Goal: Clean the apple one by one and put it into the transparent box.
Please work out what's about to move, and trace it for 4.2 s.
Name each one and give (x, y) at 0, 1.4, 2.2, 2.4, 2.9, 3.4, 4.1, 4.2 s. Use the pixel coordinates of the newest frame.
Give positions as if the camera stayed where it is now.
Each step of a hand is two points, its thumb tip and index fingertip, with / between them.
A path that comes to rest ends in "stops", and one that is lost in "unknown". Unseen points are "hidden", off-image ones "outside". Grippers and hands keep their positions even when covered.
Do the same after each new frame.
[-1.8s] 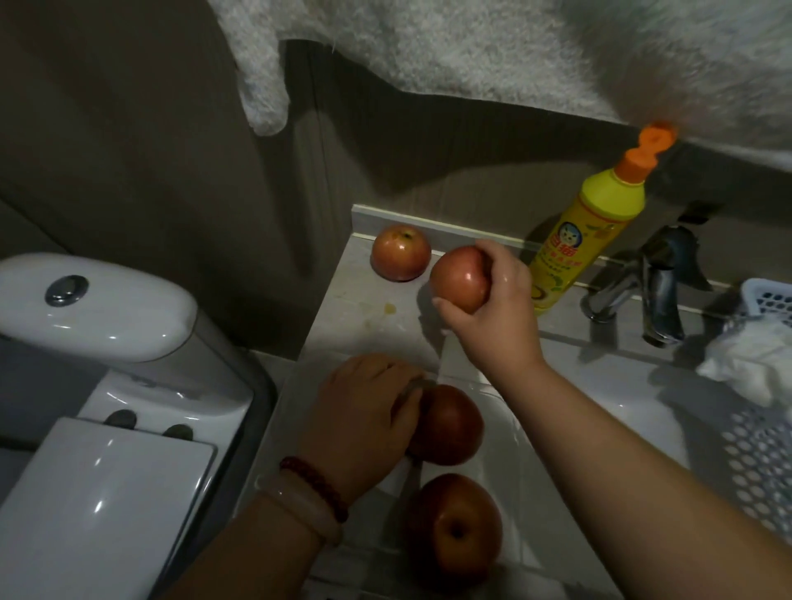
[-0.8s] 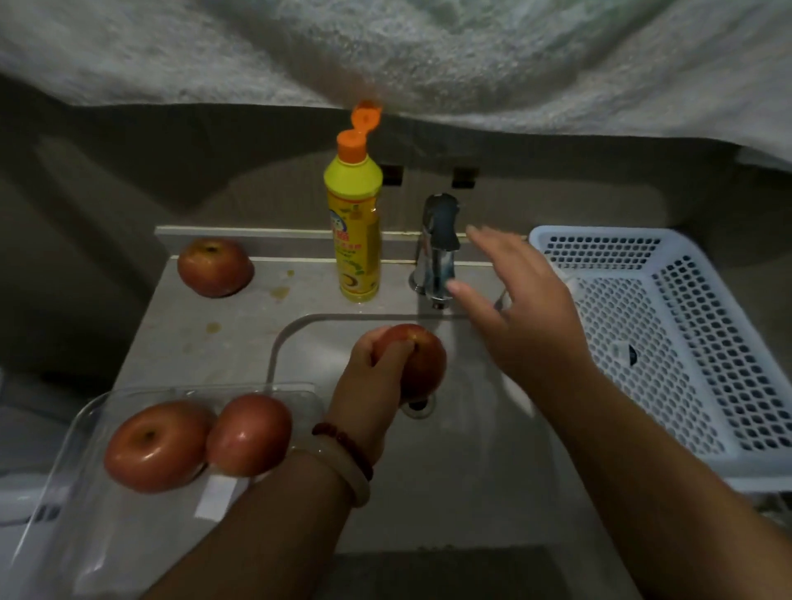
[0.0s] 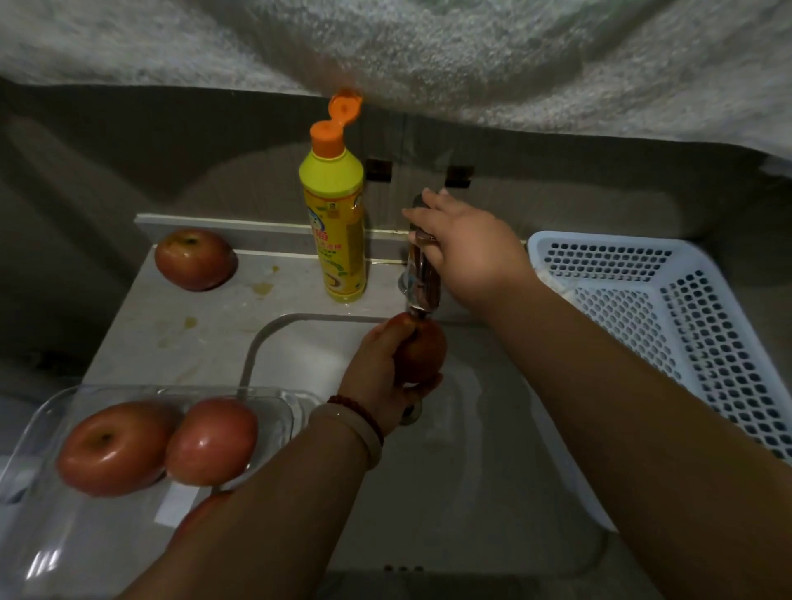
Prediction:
red apple: (417, 349) (407, 334) (402, 354) (412, 361) (421, 341) (414, 345) stops
left hand: (414, 320)/(416, 318) (383, 306)/(408, 312) (394, 327)/(413, 332) (376, 325)/(393, 324) (415, 308)/(429, 315) (403, 315)/(413, 314) (389, 304)/(420, 323) (397, 309)/(420, 325)
right hand: (421, 234)/(403, 199) (412, 310)/(404, 311) (411, 321)/(395, 331) (415, 325)/(406, 331) (409, 329)/(417, 307) (414, 319)/(408, 308) (401, 329)/(406, 310) (396, 347)/(406, 313)

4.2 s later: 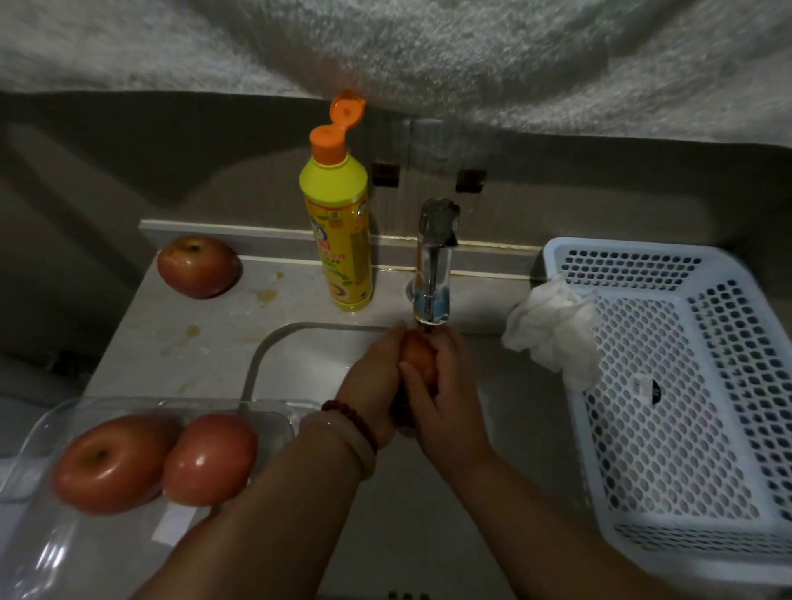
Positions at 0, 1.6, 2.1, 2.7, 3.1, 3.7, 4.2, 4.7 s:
red apple: (417, 359) (411, 360) (416, 355) (376, 365) (328, 369) (285, 377) (294, 390) (321, 409)
yellow dish soap bottle with orange cap: (340, 226) (340, 226) (340, 226) (340, 226) (340, 226) (336, 236) (424, 254) (487, 348)
left hand: (403, 321)/(428, 338) (402, 323)/(416, 331) (439, 342)/(417, 325) (387, 333)/(366, 317) (341, 334)/(322, 309) (295, 340)/(269, 313) (323, 367)/(292, 325) (354, 398)/(319, 337)

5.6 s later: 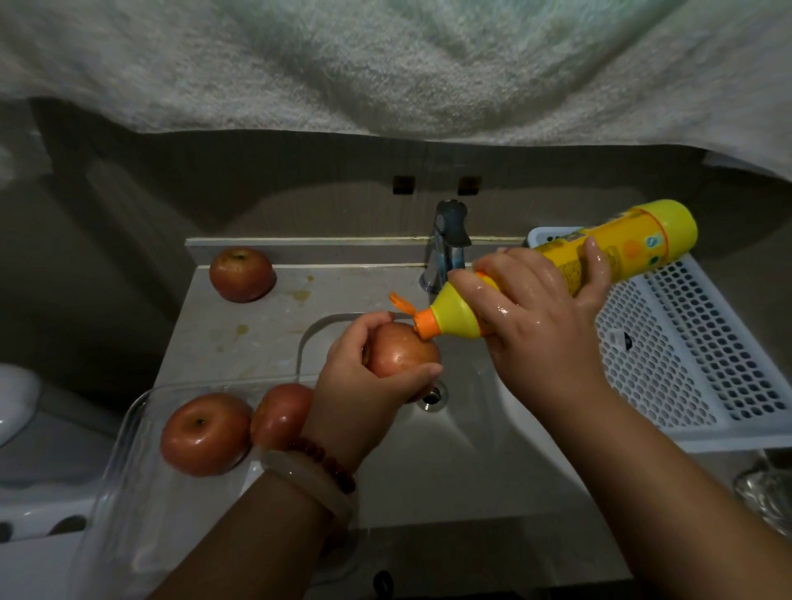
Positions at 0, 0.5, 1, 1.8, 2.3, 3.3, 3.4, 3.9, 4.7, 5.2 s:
red apple: (402, 360) (397, 360) (392, 353) (340, 352) (343, 344) (498, 313) (492, 312) (474, 303) (445, 299) (451, 301)
yellow dish soap bottle with orange cap: (551, 271) (549, 266) (537, 290) (377, 230) (364, 226) (375, 224) stops
left hand: (438, 365)/(396, 309) (436, 367)/(394, 319) (426, 355)/(385, 305) (372, 348)/(329, 306) (376, 343)/(335, 299) (488, 283)/(501, 255) (489, 289)/(506, 261) (474, 277)/(485, 249) (459, 268)/(459, 237) (464, 279)/(461, 261)
right hand: (486, 310)/(460, 272) (484, 308)/(455, 279) (492, 324)/(468, 267) (351, 223)/(383, 176) (334, 220)/(375, 179) (505, 271)/(483, 253) (495, 278)/(475, 260) (470, 288)/(457, 250) (452, 254)/(424, 245) (456, 266)/(428, 269)

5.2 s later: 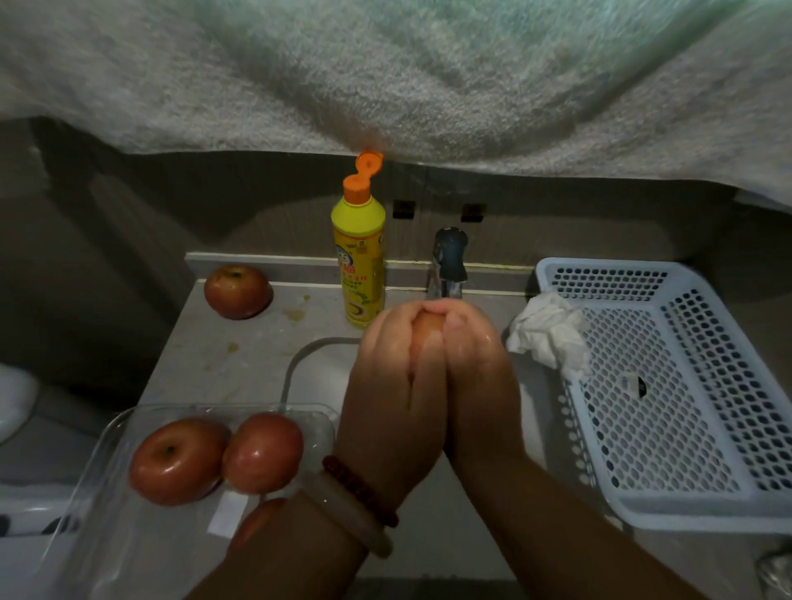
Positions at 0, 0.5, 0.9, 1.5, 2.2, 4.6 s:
red apple: (429, 350) (430, 351) (426, 351) (427, 358) (429, 339) (442, 369)
left hand: (443, 328)/(445, 305) (422, 336)/(402, 292) (466, 352)/(464, 314) (412, 309)/(445, 321) (439, 318)/(416, 293) unknown
right hand: (436, 313)/(408, 312) (402, 377)/(405, 322) (452, 310)/(426, 307) (398, 384)/(400, 333) (422, 330)/(419, 292) (419, 392)/(394, 350)

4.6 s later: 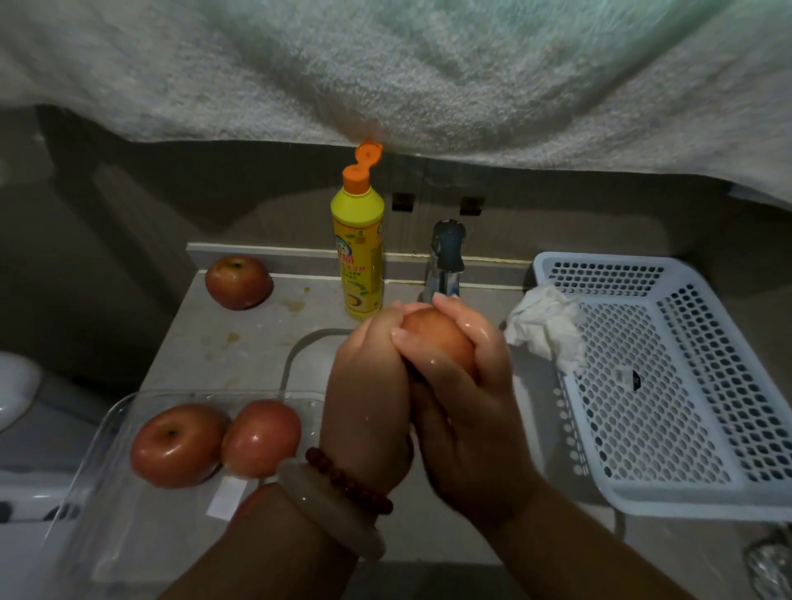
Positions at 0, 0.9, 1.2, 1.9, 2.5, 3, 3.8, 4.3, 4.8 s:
red apple: (436, 350) (443, 351) (420, 343) (413, 357) (405, 356) (416, 354) (430, 350) stops
right hand: (413, 371)/(390, 332) (487, 324)/(445, 312) (479, 303)/(460, 304) (451, 265)/(441, 246) (449, 249)/(441, 234) (492, 267)/(496, 234) (431, 332)/(422, 330) (431, 335)/(425, 329) (422, 337)/(417, 334)

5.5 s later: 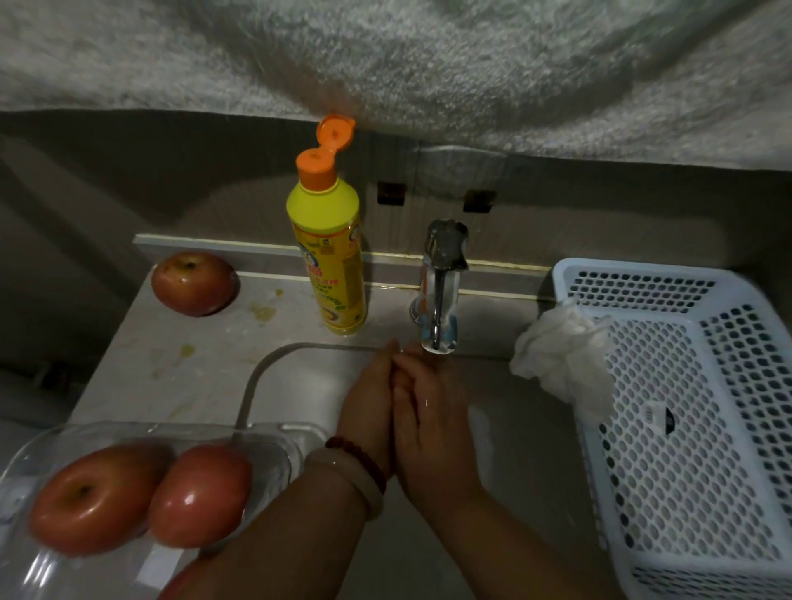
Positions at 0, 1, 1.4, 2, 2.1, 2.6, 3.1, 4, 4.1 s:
left hand: (398, 348)/(437, 364) (417, 357)/(434, 362) (420, 364)/(436, 359) (413, 359)/(428, 351) (420, 360)/(430, 356) (431, 360)/(441, 351) (427, 361)/(443, 361) (427, 364)/(441, 356) (425, 361)/(439, 355)
right hand: (397, 387)/(388, 357) (418, 364)/(411, 355) (421, 361)/(406, 364) (431, 364)/(417, 359) (430, 366)/(412, 361) (442, 360)/(420, 366) (435, 374)/(413, 370) (436, 368)/(421, 373) (427, 366)/(412, 361)

